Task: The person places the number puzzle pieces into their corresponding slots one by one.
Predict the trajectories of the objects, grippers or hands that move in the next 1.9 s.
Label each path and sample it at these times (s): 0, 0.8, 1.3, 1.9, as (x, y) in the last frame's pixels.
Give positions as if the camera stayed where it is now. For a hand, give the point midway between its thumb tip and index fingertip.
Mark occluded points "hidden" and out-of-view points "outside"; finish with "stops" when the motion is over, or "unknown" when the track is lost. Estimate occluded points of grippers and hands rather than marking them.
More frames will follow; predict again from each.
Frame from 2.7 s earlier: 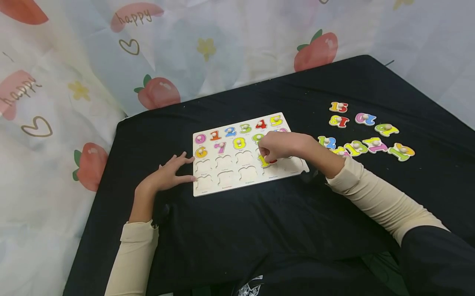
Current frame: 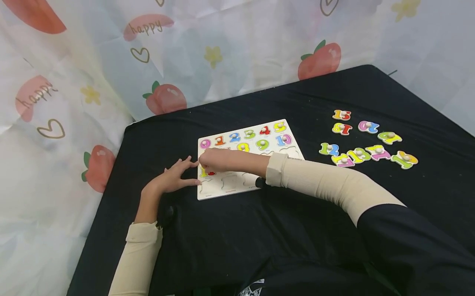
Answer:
right hand: (215, 171) (255, 150) (301, 121) (350, 108)

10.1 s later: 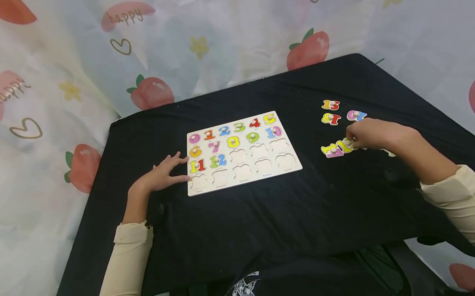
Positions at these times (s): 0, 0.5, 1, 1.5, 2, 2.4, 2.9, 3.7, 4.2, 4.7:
yellow and green number 13 piece: (347, 145) (346, 143) (315, 145) (292, 156) (276, 156) (265, 157) (251, 159) (240, 158) stops
right hand: (358, 145) (358, 142) (328, 144) (303, 154) (287, 155) (276, 156) (261, 157) (248, 156) (247, 156) (253, 152)

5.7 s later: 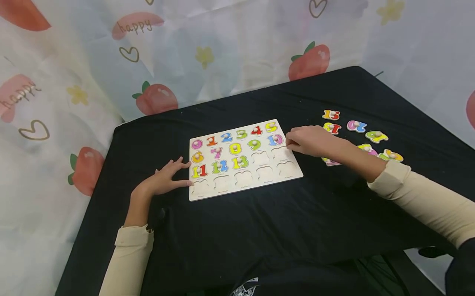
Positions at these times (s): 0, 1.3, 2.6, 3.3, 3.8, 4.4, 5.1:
pink and yellow number 14 piece: (367, 149) (367, 149) (359, 150) (315, 153) (307, 159) (285, 156) (265, 157)
right hand: (298, 149) (351, 145) (363, 149) (324, 154) (315, 158) (295, 157) (275, 156)

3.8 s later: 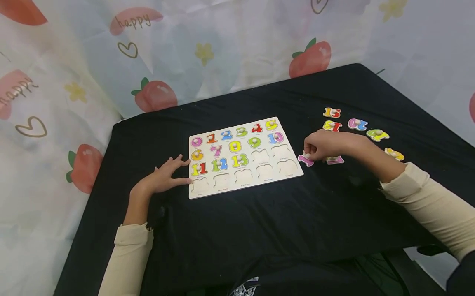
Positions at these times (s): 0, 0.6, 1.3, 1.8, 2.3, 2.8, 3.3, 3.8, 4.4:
pink and yellow number 14 piece: (307, 158) (285, 154) (265, 156) (260, 155) stops
right hand: (316, 157) (295, 155) (275, 155) (269, 157) (269, 157) (274, 155) (289, 142) (315, 118) (339, 110)

